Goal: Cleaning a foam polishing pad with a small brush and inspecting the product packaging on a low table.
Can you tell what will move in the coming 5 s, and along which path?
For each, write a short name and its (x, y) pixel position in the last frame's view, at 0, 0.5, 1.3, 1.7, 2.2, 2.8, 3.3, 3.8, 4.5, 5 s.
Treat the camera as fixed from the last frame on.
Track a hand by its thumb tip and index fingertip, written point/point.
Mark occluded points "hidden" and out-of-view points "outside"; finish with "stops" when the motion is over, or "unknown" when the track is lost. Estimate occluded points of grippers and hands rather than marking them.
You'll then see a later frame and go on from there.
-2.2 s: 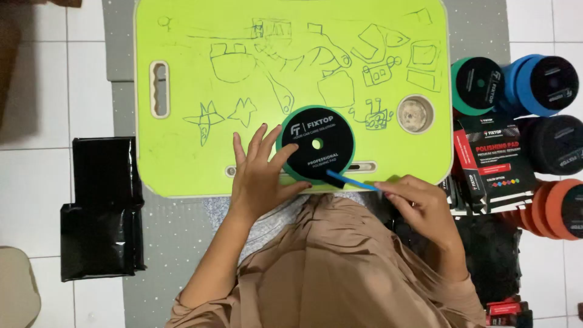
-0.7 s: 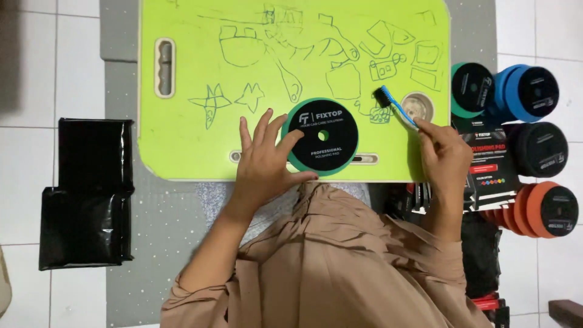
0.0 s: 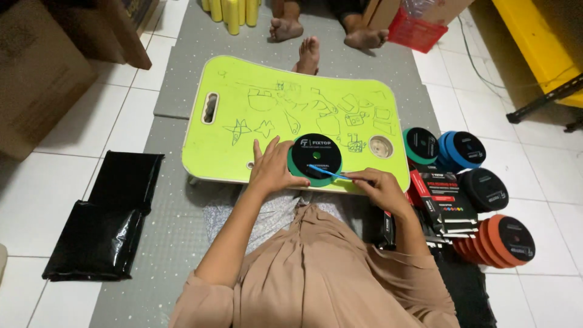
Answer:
green foam polishing pad with black backing: (315, 158) (323, 161) (327, 162) stops
small blue brush: (332, 174) (337, 180) (340, 150) (345, 134) (356, 136) (355, 151) (349, 164) (342, 179) (376, 164) (379, 167)
left hand: (311, 182)/(293, 144) (314, 187)/(300, 147) (315, 187)/(298, 132) (316, 188)/(301, 133) (317, 188)/(301, 134) (314, 185)/(306, 141) (315, 185)/(308, 145) stops
right hand: (357, 184)/(347, 177) (364, 187)/(356, 180) (362, 161)/(358, 153) (360, 146)/(357, 140) (370, 150)/(365, 143) (371, 169)/(367, 159) (367, 182)/(363, 172) (362, 197)/(358, 187) (387, 185)/(384, 176) (392, 189)/(390, 179)

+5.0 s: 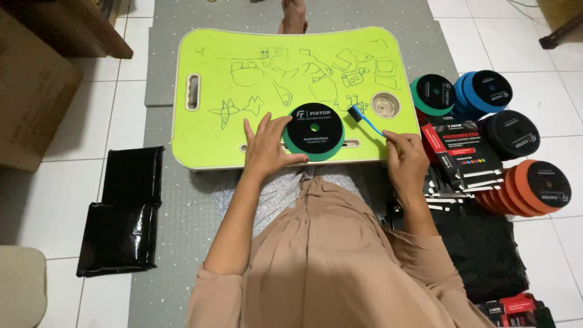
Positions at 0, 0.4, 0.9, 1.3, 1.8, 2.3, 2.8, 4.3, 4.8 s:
small blue brush: (370, 123) (368, 132) (375, 134) (371, 136) (370, 127) (368, 124) (360, 120) (317, 124) (335, 104)
left hand: (309, 159)/(290, 118) (308, 160)/(290, 118) (308, 160)/(291, 118) (307, 159)/(289, 118) (307, 158)/(289, 117) (305, 158)/(288, 118) (307, 159)/(289, 119) (304, 157)/(274, 107) (304, 157)/(276, 107)
right hand: (388, 144)/(383, 134) (386, 151)/(382, 142) (391, 156)/(387, 145) (388, 155)/(384, 147) (388, 147)/(383, 138) (386, 145)/(380, 135) (379, 140)/(373, 131) (342, 135)/(335, 127) (355, 117)/(349, 111)

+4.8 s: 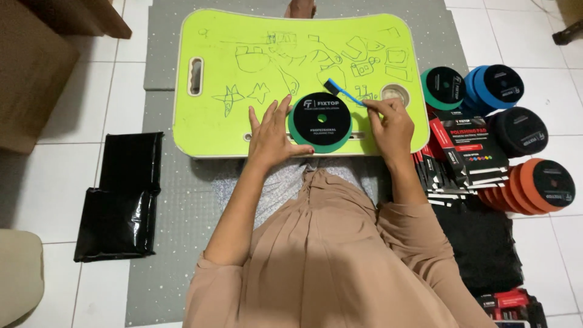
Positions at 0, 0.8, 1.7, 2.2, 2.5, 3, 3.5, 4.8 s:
small blue brush: (349, 96) (378, 109) (378, 114) (371, 128) (372, 122) (373, 108) (367, 104) (323, 115)
left hand: (313, 150)/(287, 96) (316, 153)/(296, 120) (316, 149)/(295, 108) (317, 149)/(295, 109) (314, 150)/(294, 109) (315, 149)/(294, 108) (315, 152)/(293, 108) (310, 152)/(286, 104)
right hand: (369, 111)/(363, 104) (394, 130)/(389, 119) (396, 136)/(391, 127) (390, 149)/(386, 140) (391, 142)/(387, 134) (390, 129)/(386, 121) (386, 125)/(381, 115) (346, 126)/(339, 120)

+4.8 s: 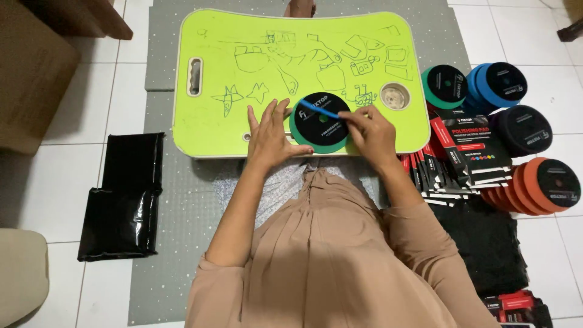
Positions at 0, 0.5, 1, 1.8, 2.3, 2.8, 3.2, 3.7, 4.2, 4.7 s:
green foam polishing pad with black backing: (322, 120) (329, 125) (326, 129) (327, 127) (327, 127) (330, 128) (329, 127) stops
small blue brush: (324, 111) (371, 126) (373, 107) (346, 96) (381, 109) (389, 117) (381, 123) (392, 123) (388, 123) (374, 129)
left hand: (312, 149)/(287, 101) (298, 131)/(302, 124) (316, 159)/(300, 114) (316, 159)/(296, 104) (319, 160)/(306, 114) (319, 161)/(308, 115) (319, 160)/(307, 115) stops
right hand: (348, 122)/(341, 116) (390, 146)/(385, 137) (392, 128)/(386, 118) (365, 108)/(360, 102) (398, 128)/(393, 119) (405, 141)/(401, 130) (400, 144)/(395, 137) (408, 147)/(405, 136) (407, 143)/(403, 133) (393, 150)/(389, 141)

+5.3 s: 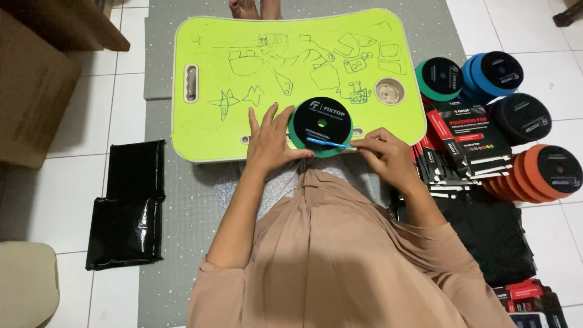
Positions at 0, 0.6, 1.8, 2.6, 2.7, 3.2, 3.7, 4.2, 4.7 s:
small blue brush: (332, 144) (323, 110) (348, 127) (383, 115) (359, 134) (344, 143) (345, 148) (351, 144) (355, 130)
left hand: (313, 156)/(293, 107) (313, 156)/(288, 103) (314, 155)/(295, 115) (313, 151)/(290, 119) (313, 151)/(289, 112) stops
right hand: (360, 150)/(353, 145) (348, 119)/(342, 115) (372, 142)/(367, 133) (402, 137)/(397, 127) (382, 151)/(377, 142) (370, 156)/(365, 148) (373, 158)/(365, 155) (378, 155)/(372, 152) (380, 143)/(374, 138)

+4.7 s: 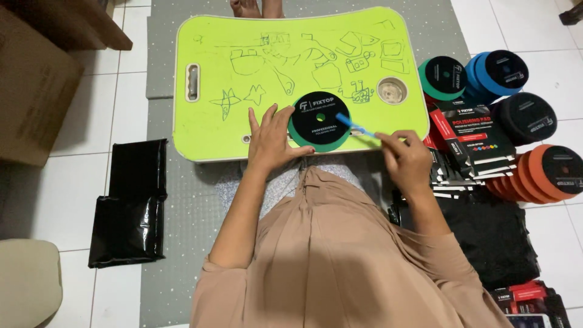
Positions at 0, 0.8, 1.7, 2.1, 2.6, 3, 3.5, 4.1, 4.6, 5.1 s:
small blue brush: (359, 128) (347, 140) (372, 117) (366, 123) (379, 112) (372, 114) (377, 94) (353, 121) (357, 138) (352, 142)
right hand: (384, 142)/(378, 137) (375, 155)/(368, 150) (395, 138)/(387, 132) (390, 145)/(384, 136) (401, 135)/(393, 126) (395, 133)/(387, 127) (395, 117)/(389, 107) (379, 139)/(373, 129) (383, 153)/(377, 147) (380, 154)/(372, 149)

